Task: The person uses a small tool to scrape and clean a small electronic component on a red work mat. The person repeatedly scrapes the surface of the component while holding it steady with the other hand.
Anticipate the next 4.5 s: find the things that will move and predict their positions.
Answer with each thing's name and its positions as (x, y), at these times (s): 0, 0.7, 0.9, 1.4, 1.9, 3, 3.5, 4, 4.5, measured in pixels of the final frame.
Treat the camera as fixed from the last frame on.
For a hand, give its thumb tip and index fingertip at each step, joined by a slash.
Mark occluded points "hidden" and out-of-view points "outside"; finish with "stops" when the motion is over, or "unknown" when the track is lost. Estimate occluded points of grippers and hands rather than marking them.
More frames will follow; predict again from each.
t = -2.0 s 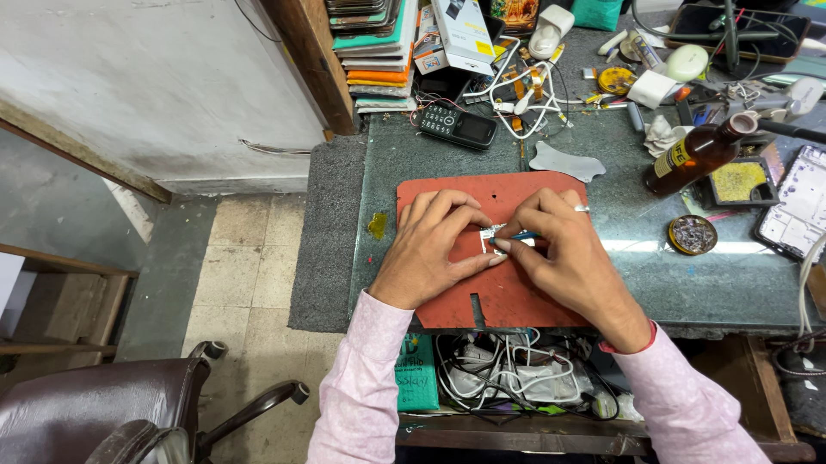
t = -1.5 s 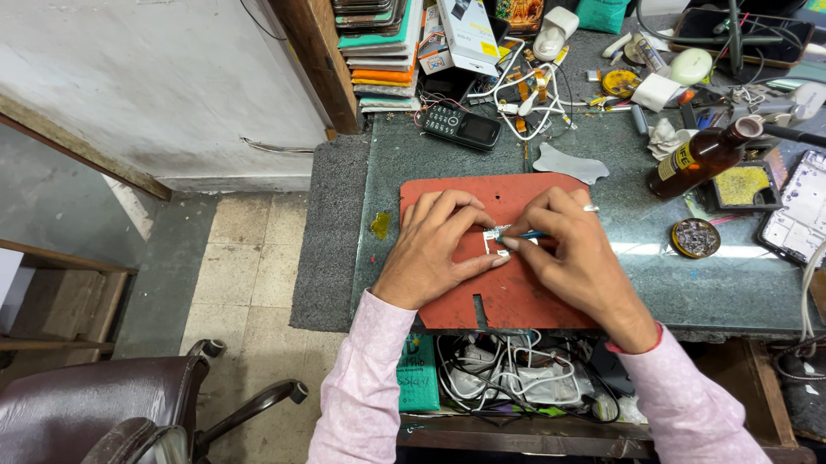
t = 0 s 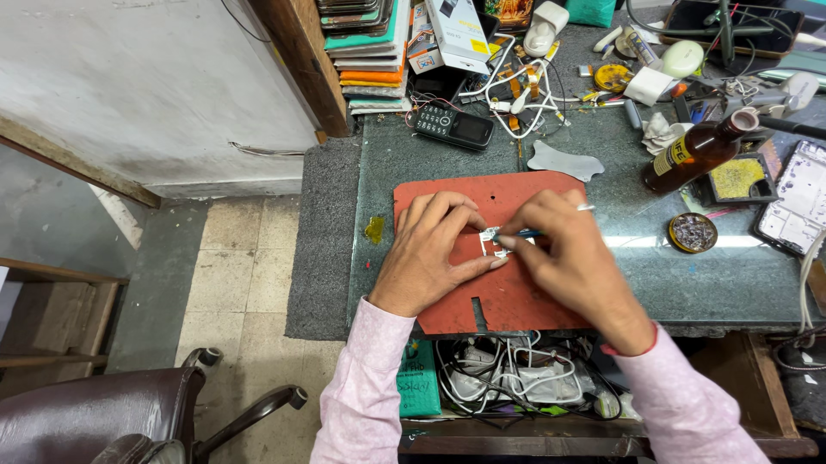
small blue-handled cleaning tool: (524, 233) (542, 232) (518, 235) (536, 227) (521, 230) stops

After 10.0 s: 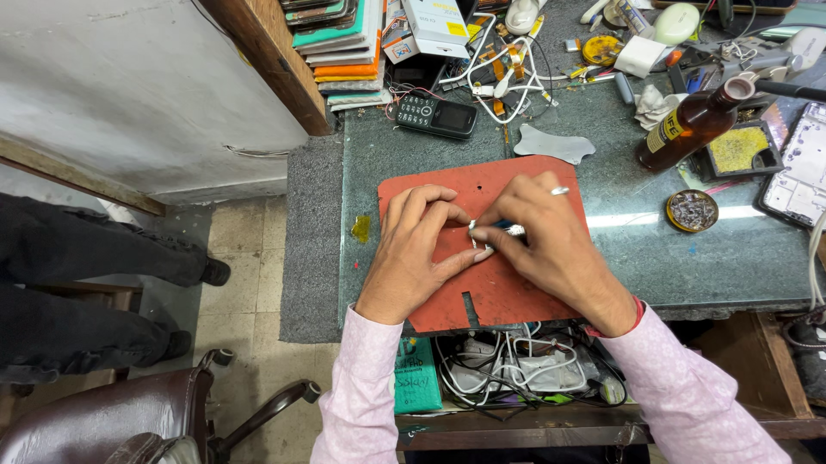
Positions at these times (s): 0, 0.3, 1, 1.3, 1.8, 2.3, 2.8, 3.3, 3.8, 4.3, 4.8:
small blue-handled cleaning tool: (502, 224) (498, 229) (510, 218) (510, 218) (516, 215) (502, 225) (502, 226) (504, 222) (509, 215) (511, 215) (500, 225)
right hand: (478, 237)/(488, 227) (477, 242)/(486, 234) (483, 225)/(494, 218) (484, 227)/(494, 219) (490, 219)/(498, 214) (481, 236)/(491, 229) (479, 237)/(491, 227) (480, 234)/(490, 224) (489, 218)/(493, 210) (483, 222)/(493, 215) (478, 234)/(489, 227)

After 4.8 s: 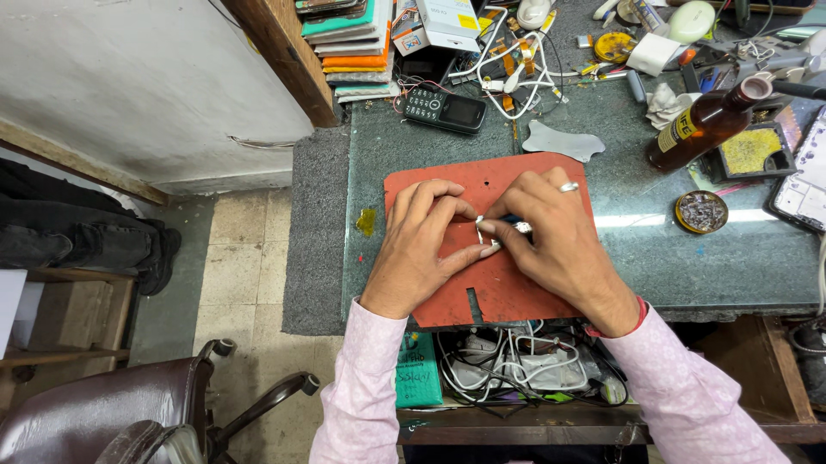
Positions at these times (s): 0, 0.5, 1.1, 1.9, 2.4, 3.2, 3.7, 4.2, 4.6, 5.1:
small blue-handled cleaning tool: (510, 219) (505, 226) (519, 218) (554, 204) (536, 213) (539, 208) (530, 207) (515, 214) (514, 216) (521, 212)
right hand: (487, 228)/(499, 221) (493, 235)/(495, 228) (496, 224)/(505, 218) (527, 207)/(537, 201) (508, 218)/(519, 213) (513, 216)/(517, 207) (505, 220)/(513, 213) (505, 224)/(506, 217) (499, 225)/(505, 218) (508, 222)/(510, 215)

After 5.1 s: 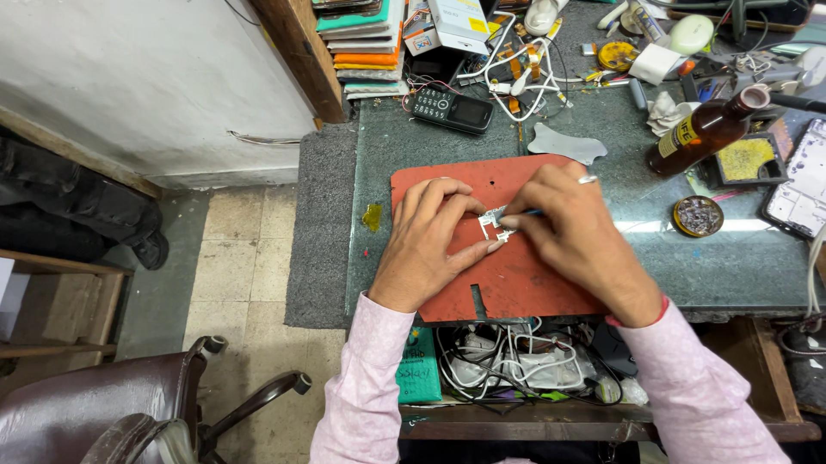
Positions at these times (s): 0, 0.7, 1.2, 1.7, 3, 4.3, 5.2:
small blue-handled cleaning tool: (529, 214) (524, 214) (542, 209) (563, 203) (551, 205) (524, 225) (553, 211)
right hand: (515, 223)/(519, 217) (511, 222)/(516, 214) (516, 219)/(524, 210) (525, 207)/(535, 199) (523, 207)/(522, 201) (515, 231)/(513, 224) (532, 219)/(531, 209)

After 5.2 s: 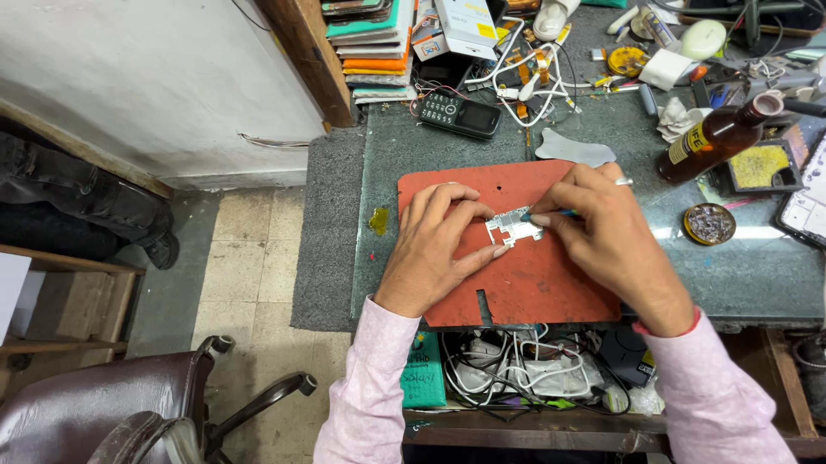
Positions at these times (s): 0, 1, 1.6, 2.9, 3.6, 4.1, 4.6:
small blue-handled cleaning tool: (560, 214) (545, 214) (552, 239) (527, 217) (524, 229) (526, 221) (522, 235)
right hand: (539, 222)/(538, 212) (552, 213)/(530, 200) (552, 255)/(548, 219) (533, 256)/(530, 224) (529, 263)/(525, 235) (528, 270)/(526, 235) (520, 277)/(523, 242)

